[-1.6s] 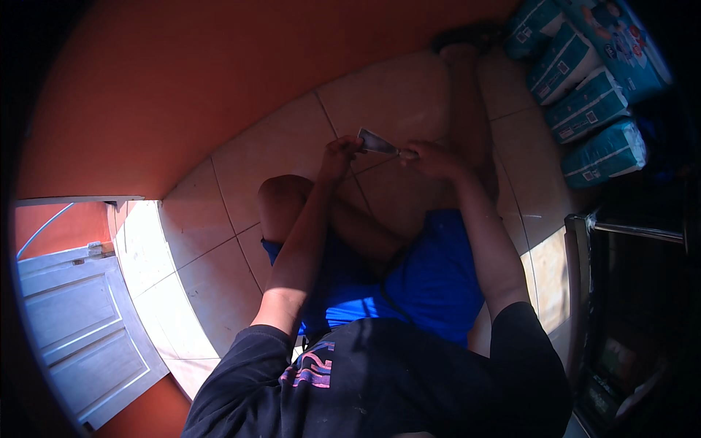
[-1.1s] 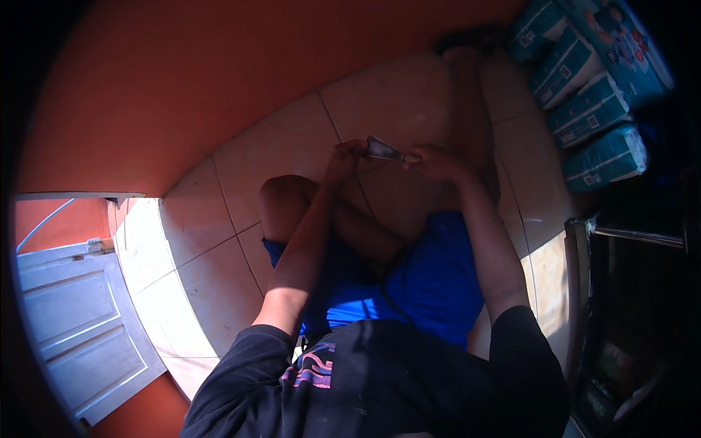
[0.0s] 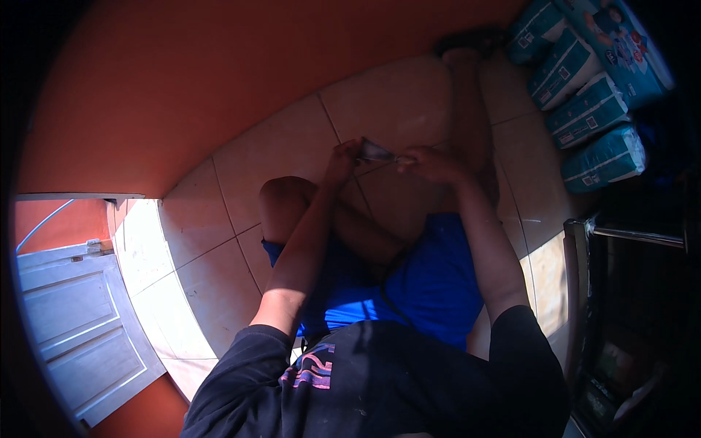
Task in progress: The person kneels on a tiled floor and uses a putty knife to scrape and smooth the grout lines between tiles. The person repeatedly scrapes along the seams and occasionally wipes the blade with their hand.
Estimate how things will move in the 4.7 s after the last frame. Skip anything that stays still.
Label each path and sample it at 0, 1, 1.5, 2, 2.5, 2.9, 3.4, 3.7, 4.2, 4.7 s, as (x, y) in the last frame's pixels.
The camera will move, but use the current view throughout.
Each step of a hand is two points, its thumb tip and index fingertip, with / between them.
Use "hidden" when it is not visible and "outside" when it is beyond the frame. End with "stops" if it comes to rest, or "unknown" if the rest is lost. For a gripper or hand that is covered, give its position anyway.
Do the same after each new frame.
metal putty knife: (388, 155) (387, 160) (389, 160) (388, 155) (390, 147) (390, 150) (395, 152) (401, 161) (405, 155) (408, 169)
left hand: (360, 139)/(367, 148) (362, 140)/(363, 152) (365, 141)/(369, 148) (357, 138)/(365, 145) (360, 140)/(365, 143) (363, 142)/(366, 149) (367, 149)/(368, 148) (372, 157)/(377, 153) (253, 158)/(256, 163) (237, 230)/(235, 244)

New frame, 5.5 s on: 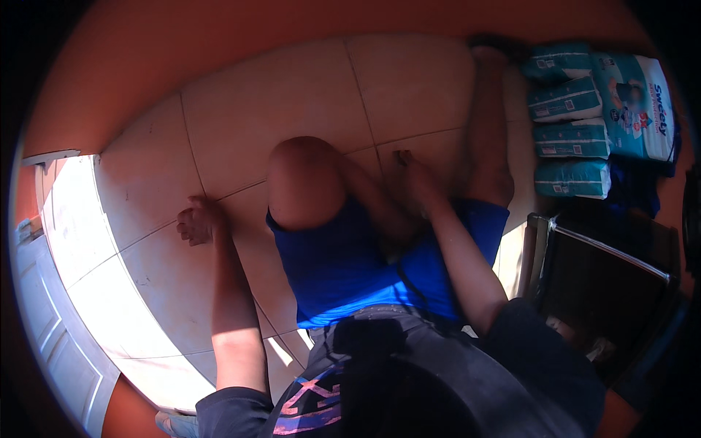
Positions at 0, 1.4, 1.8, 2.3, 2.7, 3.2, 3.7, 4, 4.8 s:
metal putty knife: (403, 161) (382, 136) (374, 109) (372, 103) (373, 107) (378, 122) (361, 70) (361, 65) (363, 58)
right hand: (405, 168)/(403, 155) (385, 153)/(383, 139) (373, 113)/(373, 99) (368, 111)/(373, 92) (370, 115)/(375, 97) (377, 125)/(381, 110) (360, 75)/(363, 62) (359, 67)/(362, 55) (360, 64)/(360, 48)

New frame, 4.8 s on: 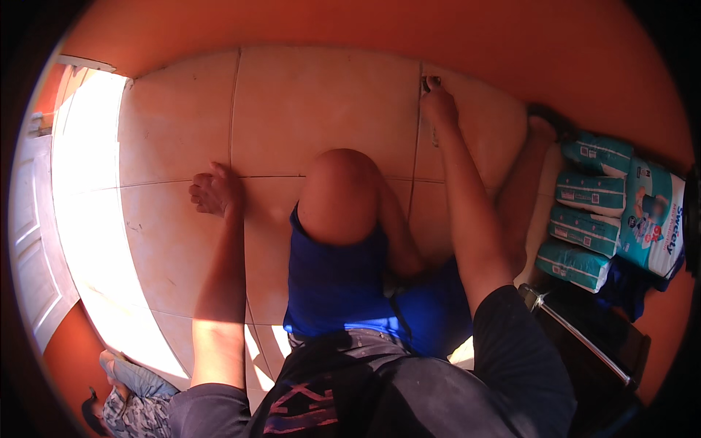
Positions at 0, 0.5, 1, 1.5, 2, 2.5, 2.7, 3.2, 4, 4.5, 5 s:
metal putty knife: (428, 87) (423, 82) (426, 85) (424, 88) (417, 116) (417, 134) (419, 155) (431, 161) (435, 155) (424, 158) (436, 189)
right hand: (424, 92)/(429, 76) (419, 88)/(426, 76) (420, 86)/(429, 75) (421, 92)/(427, 82) (418, 120)/(422, 107) (419, 139)/(421, 127) (421, 156)/(421, 146) (426, 173)/(429, 159) (432, 159)/(439, 149) (424, 162)/(428, 153) (428, 199)/(436, 190)

